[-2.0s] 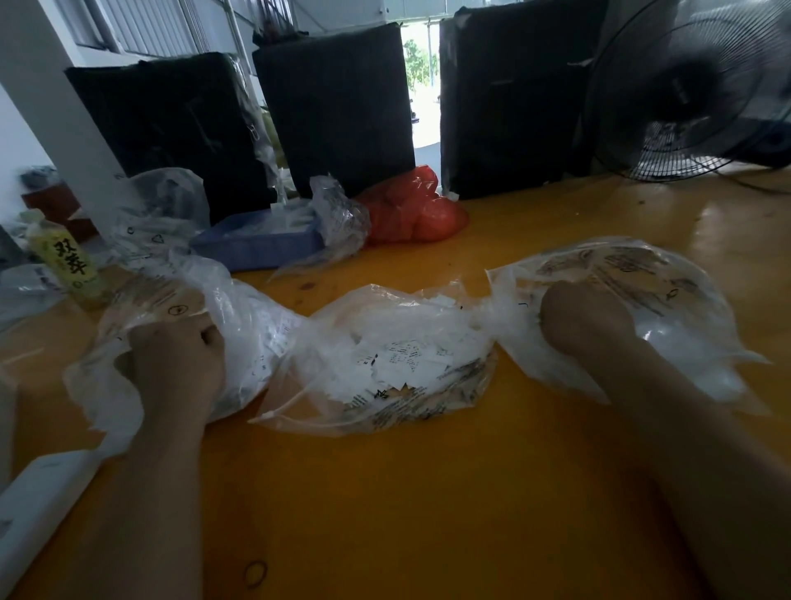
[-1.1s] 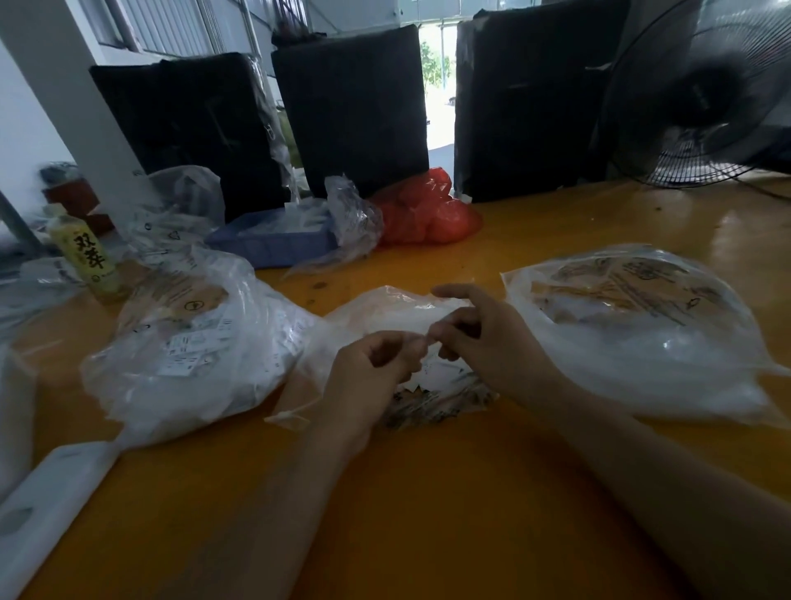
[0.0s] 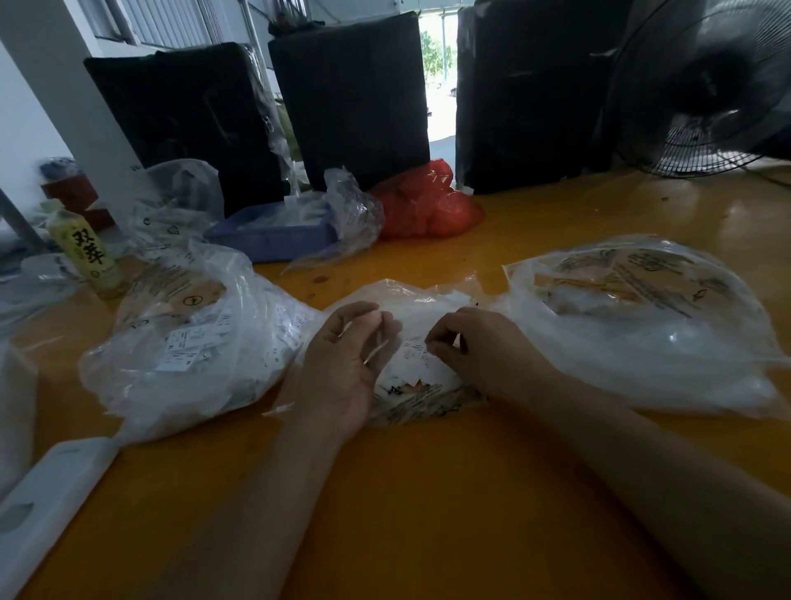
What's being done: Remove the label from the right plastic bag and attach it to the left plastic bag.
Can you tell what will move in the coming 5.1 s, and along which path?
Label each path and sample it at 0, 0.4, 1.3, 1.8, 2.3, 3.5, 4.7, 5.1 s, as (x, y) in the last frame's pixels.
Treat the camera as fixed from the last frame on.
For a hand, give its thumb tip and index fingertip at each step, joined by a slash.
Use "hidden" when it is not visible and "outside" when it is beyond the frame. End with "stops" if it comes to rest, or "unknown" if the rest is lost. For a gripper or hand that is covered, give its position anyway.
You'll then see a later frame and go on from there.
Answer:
white printed label: hidden hidden hidden hidden (448, 299) (421, 337) (206, 249) (196, 290)
small clear plastic sleeve: (391, 327) (394, 329) (418, 338) (416, 334) (407, 321) (412, 336) (205, 249) hidden
left hand: (382, 319)/(377, 312) (393, 318)/(393, 306) (430, 349)/(426, 340) (405, 340)/(406, 334) (398, 329)/(401, 328) (404, 329)/(404, 323) (203, 261)/(184, 237) (210, 312)/(213, 322)
right hand: (429, 339)/(424, 337) (406, 381)/(409, 360) (424, 328)/(418, 317) (419, 325)/(429, 338) (449, 297)/(452, 293) (430, 328)/(432, 328) (522, 245)/(522, 246) (577, 314)/(575, 322)

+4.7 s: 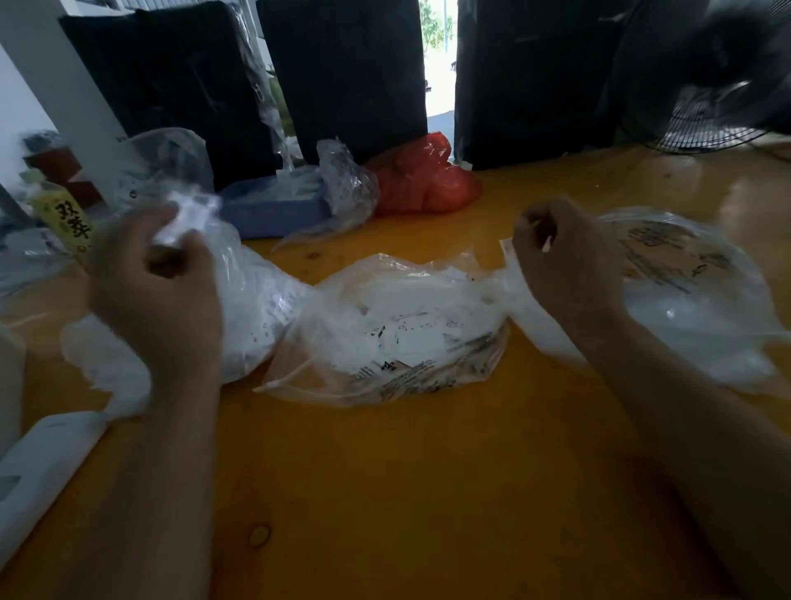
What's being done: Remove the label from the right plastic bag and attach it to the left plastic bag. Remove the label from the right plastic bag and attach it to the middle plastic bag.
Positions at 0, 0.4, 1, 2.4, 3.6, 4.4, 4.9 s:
white printed label: (188, 216) (177, 266) (164, 327) stops
white printed label: hidden hidden hidden hidden (447, 275) (421, 295) (408, 311)
small clear plastic sleeve: hidden hidden (501, 243) (396, 305) (399, 299) (403, 298) (408, 311)
left hand: (185, 229)/(164, 203) (197, 286)/(201, 296) (224, 240)/(237, 244) (384, 301)/(384, 299) (388, 308)/(391, 297) (391, 305)/(396, 295) (393, 302)/(394, 292)
right hand: (520, 216)/(520, 217) (574, 289)/(571, 298) (513, 234)/(512, 235) (422, 333)/(422, 327) (445, 281)/(446, 274) (431, 289)/(431, 292) (426, 293)/(430, 284)

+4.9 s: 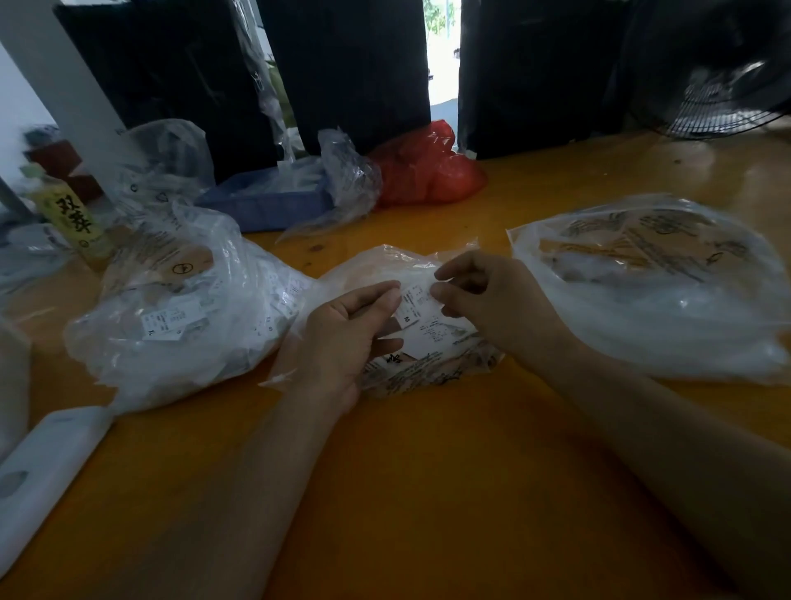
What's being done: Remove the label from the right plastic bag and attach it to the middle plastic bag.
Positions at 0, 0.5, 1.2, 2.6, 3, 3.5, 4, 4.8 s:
white printed label: (414, 303) (408, 309) (363, 268) (161, 319) stops
small clear plastic sleeve: (414, 303) (408, 309) (362, 270) hidden hidden hidden hidden hidden
small clear plastic sleeve: hidden hidden hidden (436, 270) (425, 294) (405, 298) (416, 295) (416, 289)
left hand: (398, 294)/(399, 284) (398, 291)/(399, 286) (355, 273)/(356, 242) (423, 287)/(421, 280) (417, 300)/(417, 302) (394, 300)/(393, 293) (403, 306)/(417, 301) (409, 288)/(419, 273)
right hand: (432, 285)/(436, 275) (426, 295)/(427, 289) (452, 259)/(450, 256) (448, 262)/(455, 267) (463, 258)/(461, 251) (626, 259)/(619, 280) (423, 304)/(416, 273) (413, 288)/(420, 289)

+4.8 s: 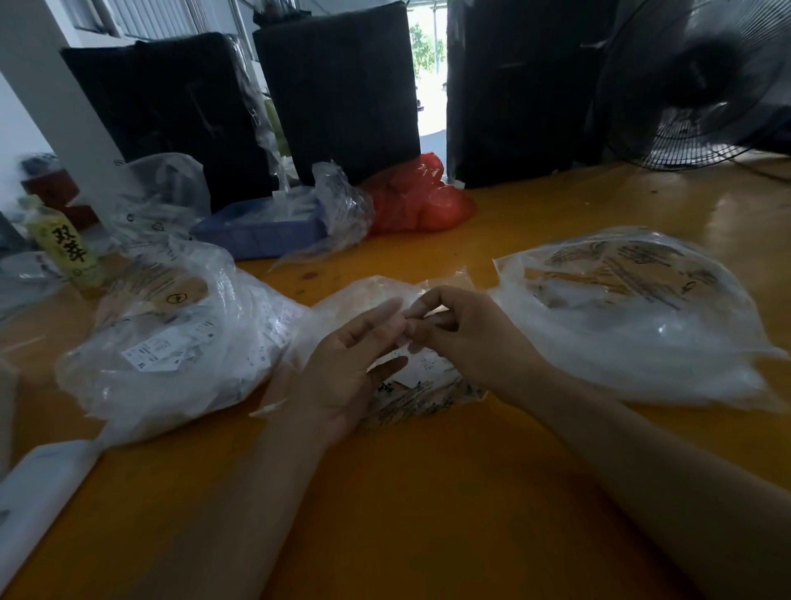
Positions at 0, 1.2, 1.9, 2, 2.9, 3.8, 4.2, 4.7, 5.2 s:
white printed label: hidden (431, 320) (429, 294) (417, 321) (423, 305) (411, 321) (396, 328) (292, 260) (221, 310)
small clear plastic sleeve: (405, 319) (390, 317) (393, 321) (400, 323) (401, 320) (408, 323) (396, 327) (291, 260) hidden
left hand: (399, 318)/(408, 303) (371, 319)/(380, 314) (381, 326)/(383, 314) (387, 328)/(391, 317) (387, 331)/(385, 317) (390, 325)/(385, 314) (389, 322)/(388, 313) (270, 272)/(270, 243) (197, 327)/(206, 324)
right hand: (403, 319)/(410, 319) (418, 320)/(418, 310) (447, 299)/(429, 297) (417, 317)/(414, 322) (434, 297)/(430, 297) (430, 305)/(436, 298) (402, 329)/(402, 319) (477, 265)/(476, 271) (587, 305)/(585, 317)

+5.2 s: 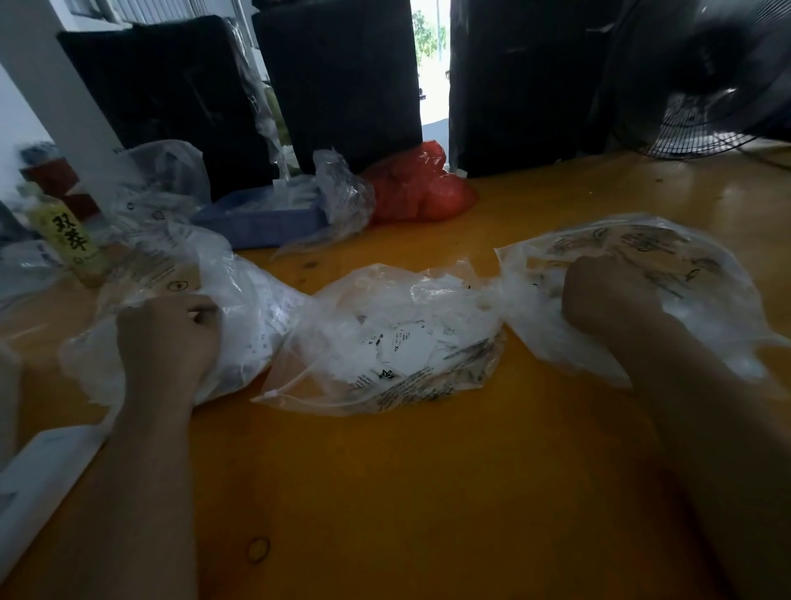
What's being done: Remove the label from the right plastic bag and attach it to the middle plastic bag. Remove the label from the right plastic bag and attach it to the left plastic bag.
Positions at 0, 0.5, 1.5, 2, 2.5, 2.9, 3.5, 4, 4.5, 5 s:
white printed label: (222, 296) (161, 340) stops
white printed label: hidden hidden hidden hidden hidden (429, 307) (435, 299) (451, 288) (439, 295) (428, 313)
small clear plastic sleeve: hidden (489, 233) (412, 301) (403, 316) (398, 313) (397, 308) (398, 310) (401, 309) (404, 306) (406, 313)
left hand: (199, 314)/(207, 311) (299, 267)/(309, 256) (393, 314)/(394, 311) (386, 319)/(387, 308) (385, 315)/(386, 305) (382, 311)/(389, 305) (382, 316)/(390, 311) (386, 316)/(388, 308) (388, 315)/(387, 304) (393, 313)/(393, 305)
right hand: (589, 293)/(588, 305) (493, 238)/(489, 238) (425, 289)/(429, 309) (412, 358)/(404, 346) (410, 337)/(405, 318) (424, 310)/(431, 297) (435, 301)/(438, 297) (446, 278)/(441, 285) (435, 287)/(431, 280) (429, 305)/(425, 300)

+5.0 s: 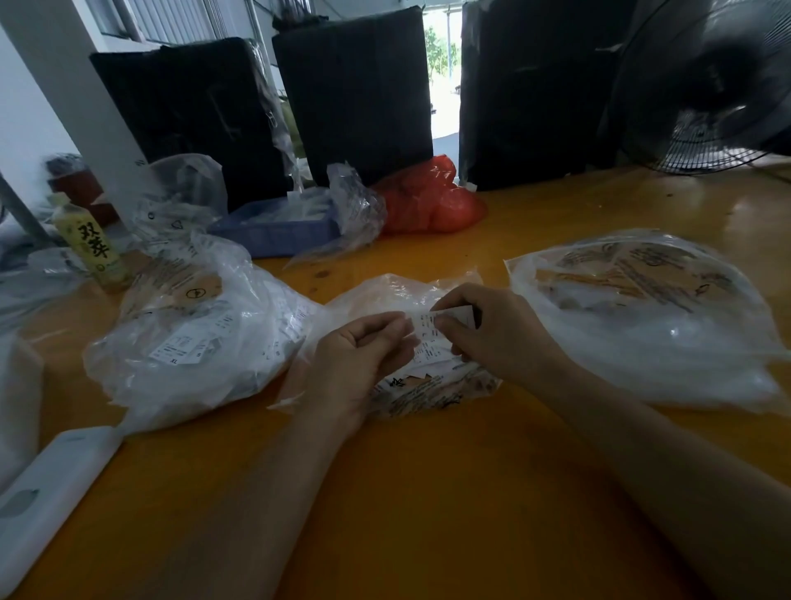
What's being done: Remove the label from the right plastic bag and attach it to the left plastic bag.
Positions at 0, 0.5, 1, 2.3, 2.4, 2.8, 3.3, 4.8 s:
white printed label: (439, 323) (423, 332) (410, 322) hidden hidden (166, 339) stops
small clear plastic sleeve: (417, 323) (420, 332) (410, 322) hidden hidden (166, 339) stops
small clear plastic sleeve: hidden hidden hidden hidden hidden (460, 271) (437, 300) (423, 299)
left hand: (404, 322)/(404, 315) (406, 320)/(404, 314) (417, 326)/(411, 317) (204, 291)/(201, 269) (191, 286)/(187, 256) (337, 275)/(355, 270) (386, 311)/(401, 312) (378, 305)/(383, 301)
right hand: (439, 315)/(435, 310) (440, 311)/(442, 307) (434, 309)/(434, 299) (586, 306)/(579, 317) (596, 300)/(586, 315) (476, 271)/(477, 257) (458, 296)/(449, 273) (446, 282)/(450, 292)

